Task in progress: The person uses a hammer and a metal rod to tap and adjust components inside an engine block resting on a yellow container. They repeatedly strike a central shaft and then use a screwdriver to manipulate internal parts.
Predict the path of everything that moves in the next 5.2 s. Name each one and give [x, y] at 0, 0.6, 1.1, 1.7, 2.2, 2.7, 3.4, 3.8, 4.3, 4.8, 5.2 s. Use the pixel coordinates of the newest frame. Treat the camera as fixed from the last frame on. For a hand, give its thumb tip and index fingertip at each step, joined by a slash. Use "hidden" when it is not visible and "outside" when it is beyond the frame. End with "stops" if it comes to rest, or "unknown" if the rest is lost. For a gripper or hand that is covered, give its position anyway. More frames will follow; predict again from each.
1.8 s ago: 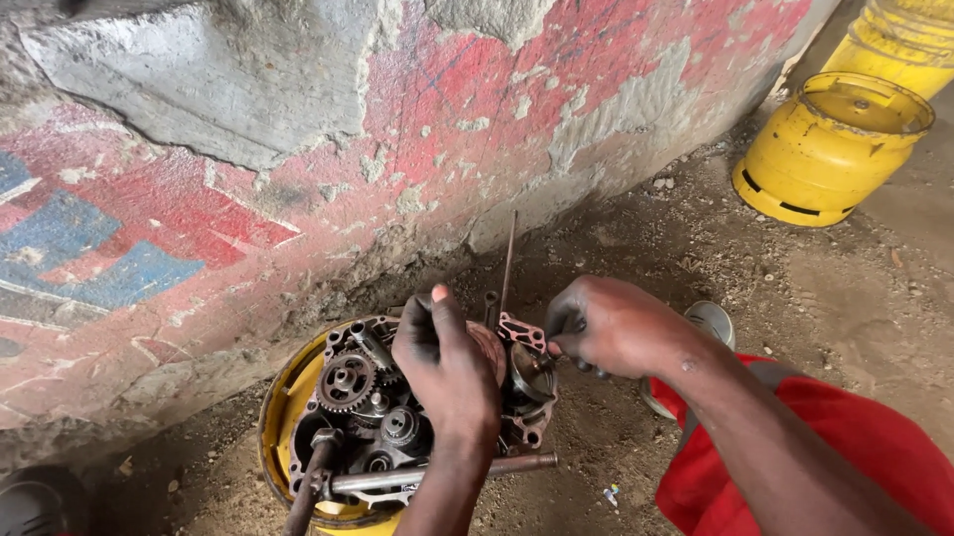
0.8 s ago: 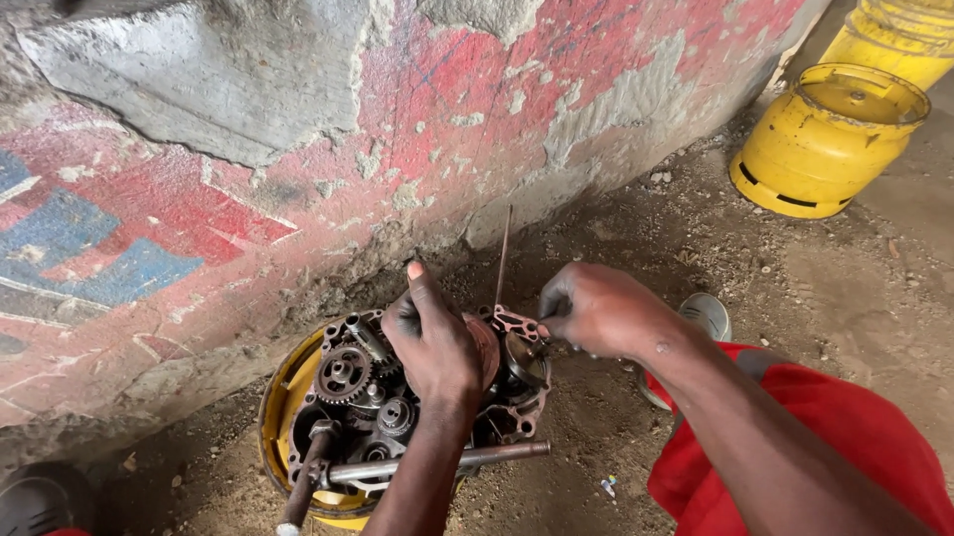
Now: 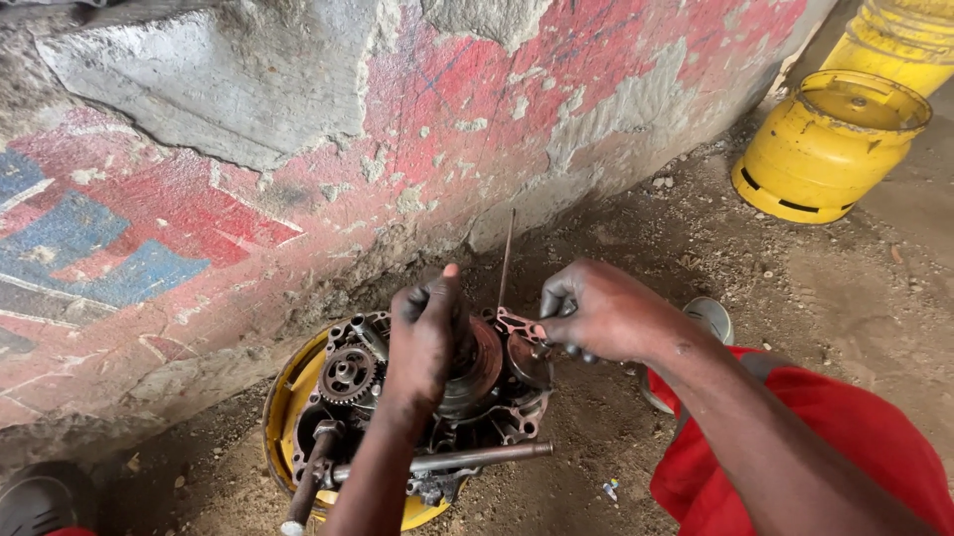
left hand: [457, 260]/[465, 329] [407, 264]/[453, 287] [448, 264]/[482, 267] [416, 261]/[447, 258] [419, 261]/[453, 266] [428, 269]/[444, 284] [423, 251]/[455, 279] [433, 257]/[458, 288] [432, 257]/[457, 293] [462, 262]/[469, 316] [465, 267]/[461, 312]
right hand: [549, 329]/[546, 328] [539, 334]/[542, 333] [545, 333]/[545, 329] [545, 342]/[550, 338] [538, 355]/[542, 347] [551, 337]/[544, 324] [547, 329]/[542, 323] [536, 333]/[543, 322] [547, 344]/[543, 334] [545, 343]/[537, 332] [528, 319]/[535, 313]

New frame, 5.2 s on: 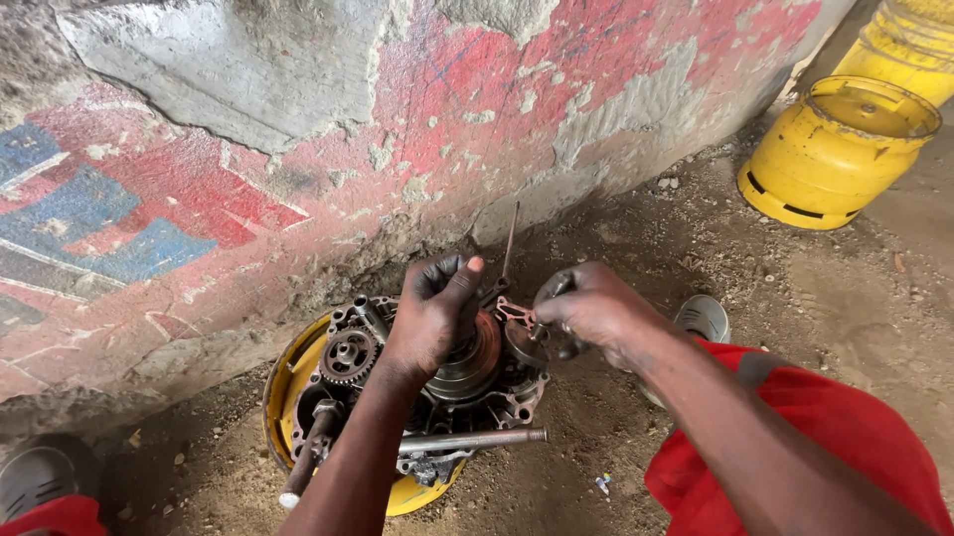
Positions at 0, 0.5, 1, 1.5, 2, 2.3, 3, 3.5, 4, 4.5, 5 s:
left hand: [479, 258]/[473, 302] [476, 255]/[475, 300] [476, 256]/[475, 301] [476, 258]/[478, 299] [472, 260]/[479, 296] [470, 259]/[475, 295] [466, 259]/[472, 293] [459, 255]/[467, 290] [428, 248]/[457, 289] [443, 253]/[469, 296] [433, 255]/[480, 322]
right hand: [538, 313]/[544, 308] [551, 317]/[551, 315] [540, 317]/[542, 317] [536, 304]/[534, 304] [539, 314]/[525, 312] [536, 323]/[524, 319] [544, 319]/[547, 322] [544, 324]/[553, 319] [543, 320]/[555, 308] [539, 319]/[548, 306] [541, 321]/[542, 315]

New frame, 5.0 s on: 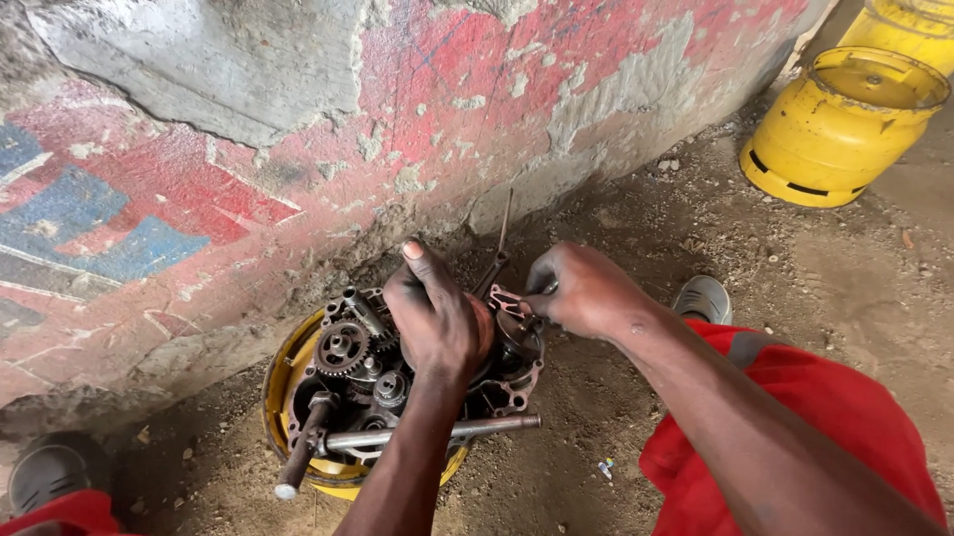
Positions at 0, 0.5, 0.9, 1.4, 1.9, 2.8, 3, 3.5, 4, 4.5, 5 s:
left hand: [414, 245]/[465, 309] [427, 243]/[452, 319] [426, 242]/[447, 315] [428, 242]/[451, 312] [423, 244]/[447, 312] [444, 247]/[459, 284] [418, 249]/[447, 273] [417, 246]/[446, 274] [422, 244]/[455, 268] [425, 247]/[459, 270] [427, 254]/[460, 277]
right hand: [530, 307]/[532, 301] [529, 309]/[534, 297] [522, 321]/[534, 309] [521, 316]/[530, 310] [523, 322]/[534, 327] [540, 322]/[535, 320] [535, 315]/[526, 314] [539, 314]/[532, 311] [516, 269]/[516, 270] [560, 230]/[529, 263] [538, 231]/[520, 263]

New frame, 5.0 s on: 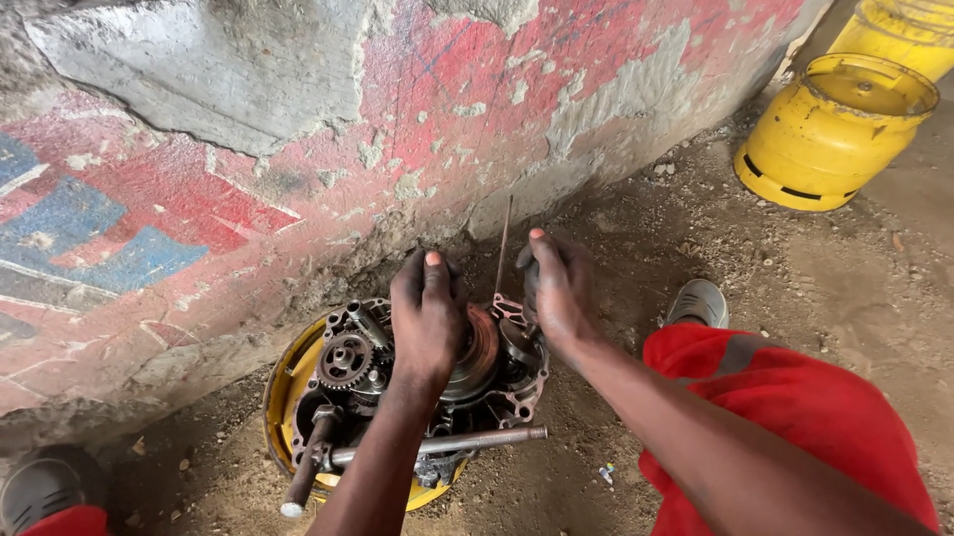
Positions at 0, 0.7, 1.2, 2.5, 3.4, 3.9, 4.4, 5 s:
metal balancer shaft with counterweight: [526, 339] [521, 339] [520, 345] [521, 348] stops
left hand: [431, 258]/[464, 281] [429, 256]/[465, 277] [429, 258]/[464, 277] [427, 259]/[463, 279] [426, 263]/[463, 283] [423, 261]/[463, 279] [422, 262]/[461, 279] [413, 268]/[453, 310]
right hand: [541, 236]/[523, 267] [542, 237]/[523, 258] [546, 245]/[523, 275] [530, 272]/[515, 299] [548, 278]/[519, 307] [536, 274]/[514, 307] [537, 286]/[516, 315] [516, 269]/[507, 295]

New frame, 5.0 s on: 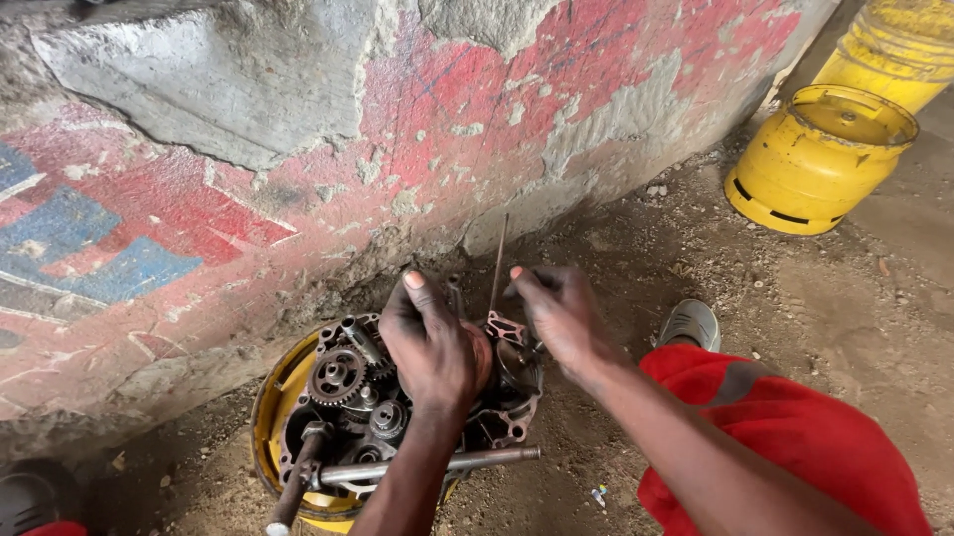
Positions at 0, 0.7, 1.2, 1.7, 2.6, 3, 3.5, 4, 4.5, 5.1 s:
metal balancer shaft with counterweight: [523, 360] [527, 356] [520, 370] [523, 364] [530, 358] [526, 365] [533, 346] [516, 361] [495, 395] [501, 362]
left hand: [420, 274]/[458, 316] [434, 273]/[458, 327] [427, 276]/[457, 327] [419, 278]/[454, 325] [428, 417]/[389, 329] [429, 426]/[412, 336] [426, 424]/[420, 336] [465, 416]/[448, 380] [497, 427]/[487, 376] [453, 380]/[447, 340]
right hand: [518, 278]/[508, 304] [557, 263]/[525, 284] [544, 294]/[518, 321] [532, 292]/[516, 310] [551, 254]/[504, 301] [549, 261]/[520, 290] [586, 245]/[548, 260] [577, 236]/[524, 263] [485, 308]/[476, 320] [470, 364]/[476, 368]

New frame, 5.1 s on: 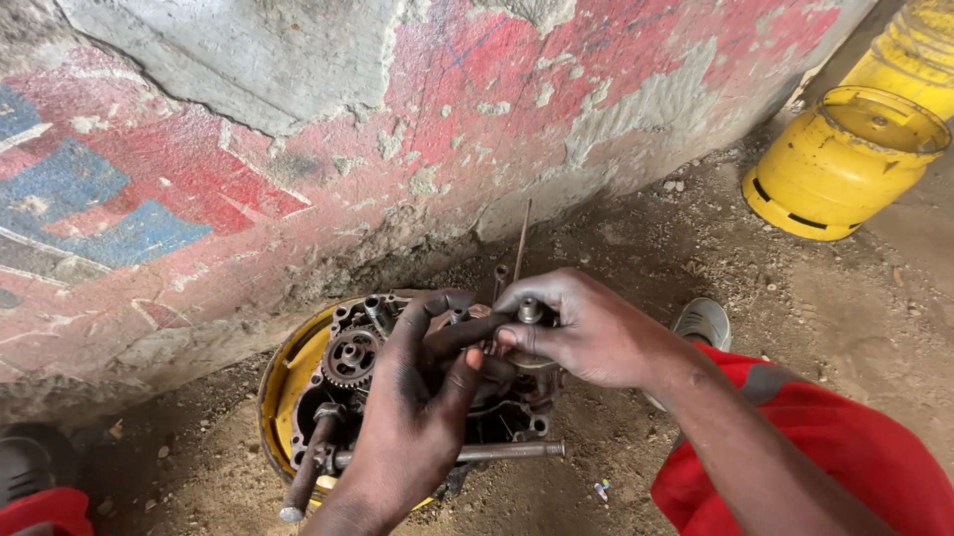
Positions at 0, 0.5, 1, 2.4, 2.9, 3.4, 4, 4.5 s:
metal balancer shaft with counterweight: [528, 337] [543, 333] [523, 356] [525, 350] [527, 351] [547, 347] [534, 349] [543, 355]
left hand: [481, 351]/[474, 311] [459, 372]/[448, 308] [461, 372]/[453, 317] stops
right hand: [494, 338]/[498, 343] [535, 320]/[525, 313] [525, 365]/[505, 335] [522, 353]/[539, 352] [527, 349]/[527, 357] [556, 352]/[532, 365] [519, 365]/[513, 353] [521, 360]/[505, 355]

